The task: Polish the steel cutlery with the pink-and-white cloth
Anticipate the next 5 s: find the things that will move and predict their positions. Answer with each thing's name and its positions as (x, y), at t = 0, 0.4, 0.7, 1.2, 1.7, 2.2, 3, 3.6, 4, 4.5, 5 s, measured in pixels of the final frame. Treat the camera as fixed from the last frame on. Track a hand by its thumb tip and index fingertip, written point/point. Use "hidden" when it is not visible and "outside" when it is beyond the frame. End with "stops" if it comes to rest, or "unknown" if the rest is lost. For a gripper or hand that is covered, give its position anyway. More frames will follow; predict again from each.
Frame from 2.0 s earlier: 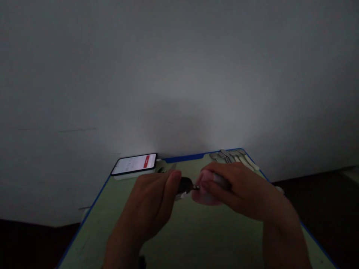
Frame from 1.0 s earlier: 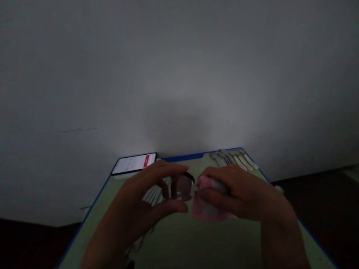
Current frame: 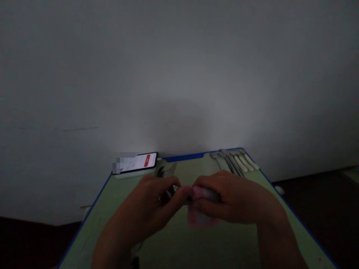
steel spoon: (187, 197) (190, 206) (192, 193) (186, 187) (184, 180) (184, 179) (190, 193) (189, 184) (183, 179) (186, 180) (181, 183)
pink-and-white cloth: (202, 207) (211, 212) (219, 202) (202, 200) (201, 178) (195, 191) (212, 202) (202, 193) (201, 190) (215, 191) (201, 196)
left hand: (189, 189)/(180, 205) (184, 197)/(187, 203) (178, 186)/(179, 187) (189, 184)/(184, 187) (176, 169)/(179, 174) (183, 166)/(182, 174) (188, 199)/(180, 213) (191, 186)/(187, 203) (174, 160)/(170, 179) (166, 175)/(172, 164) (175, 168)/(169, 191)
right hand: (196, 207)/(199, 202) (201, 209)/(204, 207) (210, 199)/(215, 200) (196, 198)/(201, 197) (201, 173)/(189, 175) (192, 184)/(195, 195) (198, 189)/(207, 199) (191, 174)/(198, 188) (190, 175)/(196, 187) (203, 179)/(207, 189) (188, 181)/(194, 193)

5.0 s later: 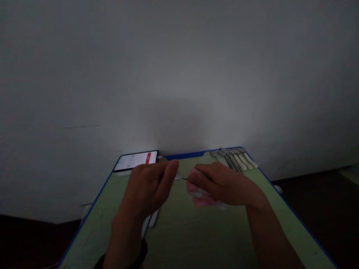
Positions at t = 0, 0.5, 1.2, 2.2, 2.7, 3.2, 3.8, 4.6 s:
steel spoon: (183, 179) (185, 177) (180, 178) (179, 182) (184, 178) (183, 175) (179, 171) (185, 171)
pink-and-white cloth: (202, 191) (197, 188) (193, 189) (201, 188) (221, 185) (221, 175) (202, 173) (203, 176)
left hand: (178, 164)/(171, 186) (184, 167)/(177, 188) (191, 171)/(182, 186) (190, 177)/(182, 186) (163, 177)/(161, 187) unknown
right hand: (190, 176)/(196, 189) (189, 185)/(193, 187) (187, 183)/(187, 184) (194, 184)/(196, 188) (212, 185)/(214, 188) (217, 172)/(213, 175) (198, 178)/(195, 175) (197, 184)/(195, 176)

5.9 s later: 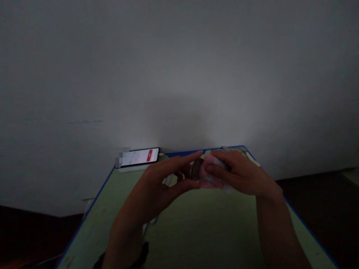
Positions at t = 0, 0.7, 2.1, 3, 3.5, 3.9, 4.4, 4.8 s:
steel spoon: (195, 170) (193, 160) (189, 154) (195, 150) (195, 154) (196, 164) (201, 172) (201, 178)
pink-and-white cloth: (211, 172) (208, 163) (200, 168) (223, 144) (230, 151) (232, 144) (235, 149) (235, 149)
left hand: (199, 184)/(202, 154) (199, 168)/(198, 148) (183, 160)/(185, 166) (177, 168)/(175, 180) (166, 172)/(156, 196) (170, 172)/(162, 199) (185, 177)/(176, 203) (199, 192)/(184, 209)
right hand: (206, 171)/(211, 174) (203, 156)/(203, 163) (194, 161)/(196, 169) (225, 138)/(220, 133) (236, 141)/(225, 136) (244, 130)/(229, 134) (244, 134)/(230, 139) (238, 135)/(226, 141)

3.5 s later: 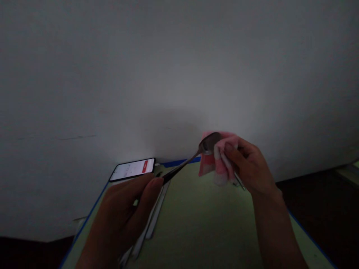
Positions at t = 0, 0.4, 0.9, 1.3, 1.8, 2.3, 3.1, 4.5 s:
steel spoon: (186, 163) (188, 173) (192, 180) (193, 186) (194, 188) (192, 184) (193, 187) (184, 171)
pink-and-white cloth: (219, 158) (220, 151) (223, 155) (223, 156) (217, 166) (216, 157) (216, 169) (212, 155)
left hand: (159, 182)/(149, 207) (162, 182)/(155, 210) (177, 186)/(169, 213) (191, 200)/(178, 219) (189, 199)/(178, 220) (186, 195)/(178, 218) (184, 194)/(175, 217) (176, 185)/(176, 187)
right hand: (223, 148)/(214, 143) (229, 137)/(217, 142) (229, 141)/(218, 146) (224, 143)/(215, 148) (212, 168)/(205, 158) (213, 154)/(206, 144) (211, 175)/(203, 157) (202, 152)/(202, 146)

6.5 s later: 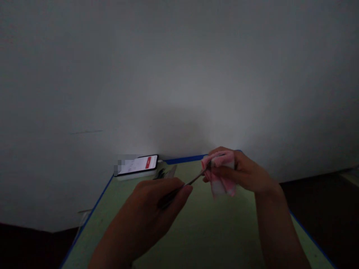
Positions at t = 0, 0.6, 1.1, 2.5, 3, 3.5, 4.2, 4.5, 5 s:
steel spoon: (194, 181) (194, 192) (191, 170) (196, 157) (188, 167) (188, 190) (180, 175) (177, 169) (173, 169)
pink-and-white cloth: (220, 171) (220, 193) (216, 157) (199, 155) (214, 166) (219, 190) (201, 178) (195, 167) (199, 163)
left hand: (190, 189)/(177, 209) (189, 197)/(183, 213) (188, 177)/(186, 194) (193, 170)/(186, 188) (176, 181)/(175, 191) (181, 199)/(175, 211) (173, 172)/(171, 184) (169, 168)/(167, 181) (167, 166)/(163, 179)
right hand: (214, 169)/(205, 164) (211, 197)/(208, 197) (214, 147)/(202, 147) (203, 145)/(192, 146) (209, 163)/(202, 156) (210, 184)/(218, 193) (195, 175)/(193, 179) (191, 165)/(188, 160) (196, 161)/(194, 158)

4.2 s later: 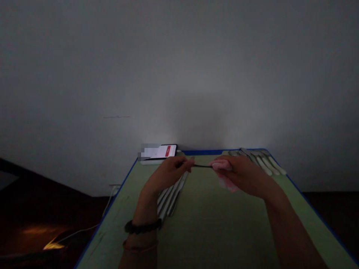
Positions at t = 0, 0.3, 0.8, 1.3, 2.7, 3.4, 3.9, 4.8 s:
steel spoon: (201, 166) (197, 160) (193, 160) (190, 149) (213, 181) (214, 174) (210, 170) (212, 168)
pink-and-white cloth: (224, 173) (217, 160) (220, 157) (218, 150) (214, 170) (213, 172) (209, 175) (214, 174)
left hand: (194, 163)/(191, 174) (189, 158)/(186, 171) (187, 156)/(183, 167) (174, 148)/(177, 159) (216, 195)/(219, 206) (216, 193)/(216, 203) (214, 189)/(213, 199) (202, 180)/(202, 192)
right hand: (218, 169)/(214, 172) (213, 158)/(208, 152) (217, 154)/(215, 151) (223, 145)/(219, 147) (214, 165)/(212, 168) (216, 166)/(213, 171) (211, 170)/(210, 176) (212, 168)/(211, 172)

